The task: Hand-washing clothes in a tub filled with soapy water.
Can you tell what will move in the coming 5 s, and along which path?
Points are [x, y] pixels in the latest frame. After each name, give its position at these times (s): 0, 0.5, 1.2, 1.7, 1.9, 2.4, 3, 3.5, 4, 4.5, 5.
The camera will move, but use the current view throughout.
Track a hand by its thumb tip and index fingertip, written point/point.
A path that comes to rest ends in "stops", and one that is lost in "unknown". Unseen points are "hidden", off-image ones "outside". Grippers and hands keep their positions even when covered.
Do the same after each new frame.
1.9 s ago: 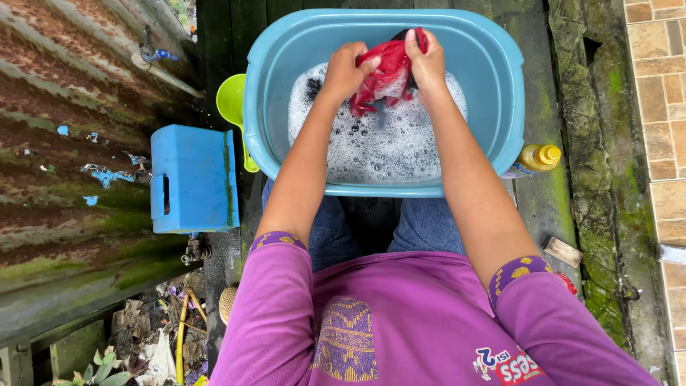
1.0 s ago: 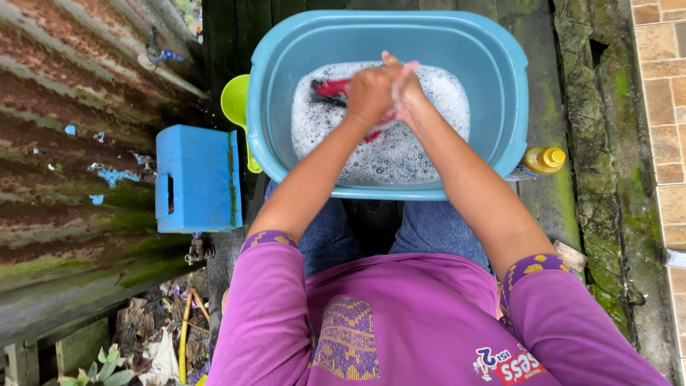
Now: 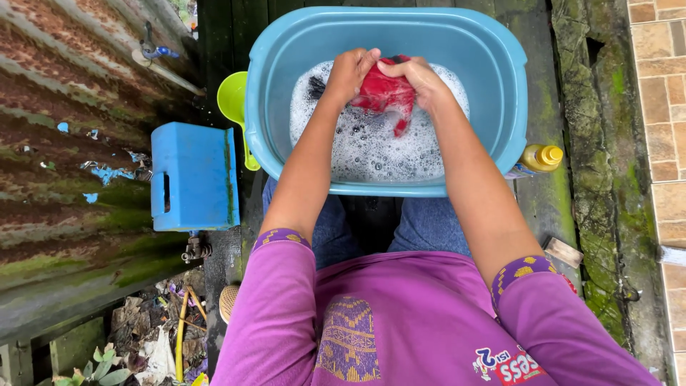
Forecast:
red and black cloth: [384, 88] [389, 105] [386, 75] [403, 76] [393, 87] [382, 94] [384, 87] [380, 84] [383, 83] [395, 62] [390, 95]
left hand: [378, 47]/[372, 64] [371, 117]/[366, 98] [364, 38]/[357, 47] [430, 71]/[417, 76] [399, 46]/[389, 57] [392, 38]/[381, 58] [374, 36]/[364, 52] [374, 101]/[373, 81] [369, 65]/[359, 68] [415, 54]/[390, 61] [398, 49]/[389, 65]
right hand: [378, 65]/[380, 65] [410, 98]/[415, 92] [387, 62]/[391, 62] [401, 34]/[404, 58] [392, 33]/[390, 64] [382, 40]/[372, 67] [386, 54]/[377, 64] [391, 94]/[407, 91] [390, 81]/[400, 79] [417, 28]/[395, 46] [398, 42]/[385, 51]

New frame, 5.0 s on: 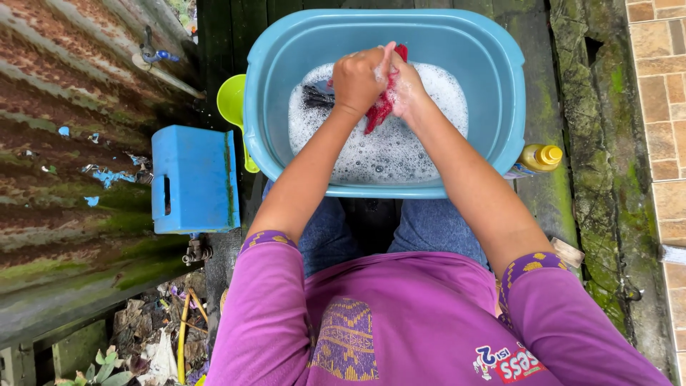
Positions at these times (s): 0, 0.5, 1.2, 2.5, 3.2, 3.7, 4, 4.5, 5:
red and black cloth: [384, 96] [387, 94] [388, 99] [372, 98] [379, 75] [382, 90] [391, 91] [389, 92] [382, 87]
left hand: [390, 50]/[382, 66] [388, 51]/[383, 66] [391, 54]/[387, 71] [377, 105]/[369, 82] [385, 52]/[377, 47] [394, 52]/[384, 58] [415, 83]/[410, 76] [402, 64]/[395, 63] [368, 91]/[367, 80]
right hand: [390, 44]/[378, 53] [383, 49]/[383, 61] [386, 48]/[372, 69] [389, 100]/[393, 91] [404, 43]/[396, 49] [381, 57]/[372, 63] [390, 54]/[389, 62] [388, 48]/[380, 64] [392, 98]/[394, 68]

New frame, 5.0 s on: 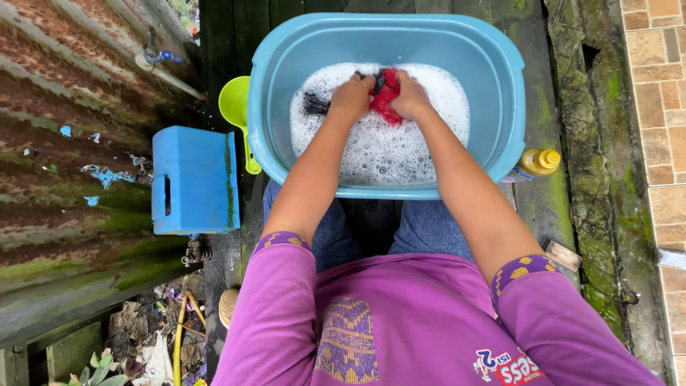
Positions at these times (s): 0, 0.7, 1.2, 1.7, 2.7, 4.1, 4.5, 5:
red and black cloth: [385, 94] [382, 89] [380, 94] [382, 85] [388, 96] [385, 97] [383, 101] [384, 110]
left hand: [371, 98]/[370, 88] [377, 96]/[375, 65] [379, 85]/[375, 80] [378, 58]/[369, 52] [393, 42]/[380, 63] [380, 50]/[370, 64] [386, 89]/[378, 86] [378, 110]/[372, 97]
right hand: [394, 106]/[397, 77] [391, 81]/[383, 61] [385, 81]/[387, 79] [385, 61]/[382, 72] [396, 46]/[385, 55] [387, 52]/[381, 67] [390, 93]/[398, 85] [391, 98]/[400, 101]

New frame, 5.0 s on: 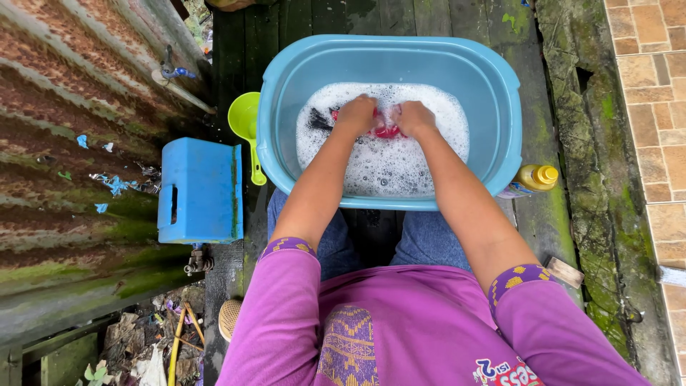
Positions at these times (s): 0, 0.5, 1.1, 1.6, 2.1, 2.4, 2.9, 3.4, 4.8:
red and black cloth: [385, 124] [391, 99] [384, 118] [386, 119] [385, 118] [389, 115] [387, 120] [387, 113] [388, 120]
left hand: [379, 124]/[374, 111] [384, 74]/[379, 74] [393, 63]/[382, 80] [390, 62]/[379, 80] [383, 64]/[374, 86] [390, 68]/[387, 70] [381, 115]/[375, 104] [381, 102]/[375, 107] [400, 72]/[385, 89]
right hand: [392, 113]/[401, 116] [411, 70]/[403, 85] [389, 70]/[380, 83] [388, 72]/[378, 85] [386, 79]/[382, 89] [401, 71]/[393, 80] [386, 116]/[392, 113] [400, 98]/[403, 107] [389, 75]/[381, 91]

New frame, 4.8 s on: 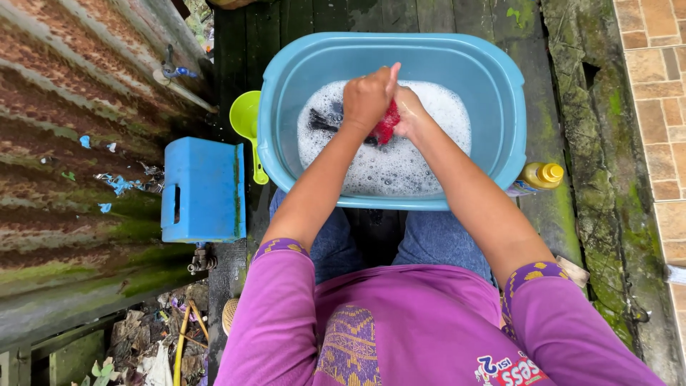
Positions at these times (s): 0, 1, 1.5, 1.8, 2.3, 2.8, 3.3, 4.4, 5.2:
red and black cloth: [388, 118] [391, 104] [383, 108] [384, 107] [388, 93] [390, 105] [384, 112] [389, 104] [380, 111]
left hand: [400, 70]/[384, 87] [392, 66]/[381, 65] [377, 119]/[375, 105] [370, 111]/[381, 107] [382, 83]/[381, 78] [404, 77]/[392, 96] [414, 86]/[420, 87] [403, 90]/[390, 88] [382, 103]/[375, 103]
right hand: [388, 73]/[381, 89] [400, 67]/[391, 72] [396, 127]/[402, 102] [397, 121]/[409, 92] [407, 78]/[401, 78] [412, 64]/[400, 81] [392, 76]/[383, 86] [414, 65]/[401, 78] [387, 100]/[389, 101]

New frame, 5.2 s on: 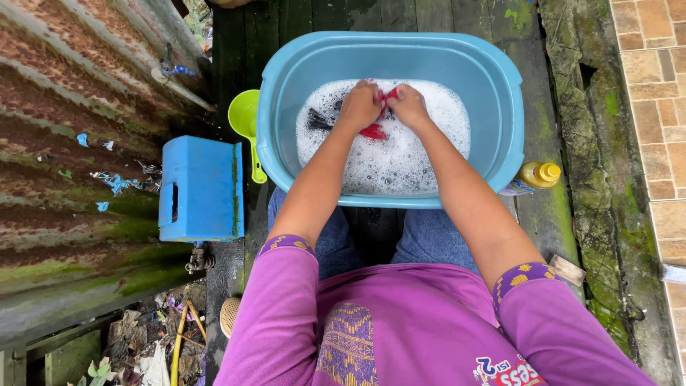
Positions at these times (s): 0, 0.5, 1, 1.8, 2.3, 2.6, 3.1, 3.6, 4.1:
red and black cloth: [382, 110] [375, 101] [393, 101] [393, 115] [393, 122] [390, 123] [390, 126] [383, 110] [383, 131]
left hand: [384, 102]/[376, 102] [365, 54]/[366, 49] [382, 60]/[391, 78] [423, 83]/[409, 97] [433, 95]/[413, 104] [406, 68]/[391, 91] [412, 77]/[398, 93] [371, 62]/[362, 86] [374, 118]/[374, 116]
right hand: [388, 99]/[390, 100] [384, 77]/[379, 87] [407, 56]/[405, 73] [397, 70]/[393, 85] [394, 78]/[388, 89] [393, 70]/[380, 85] [406, 69]/[380, 77] [393, 70]/[388, 90] [381, 123]/[395, 116]

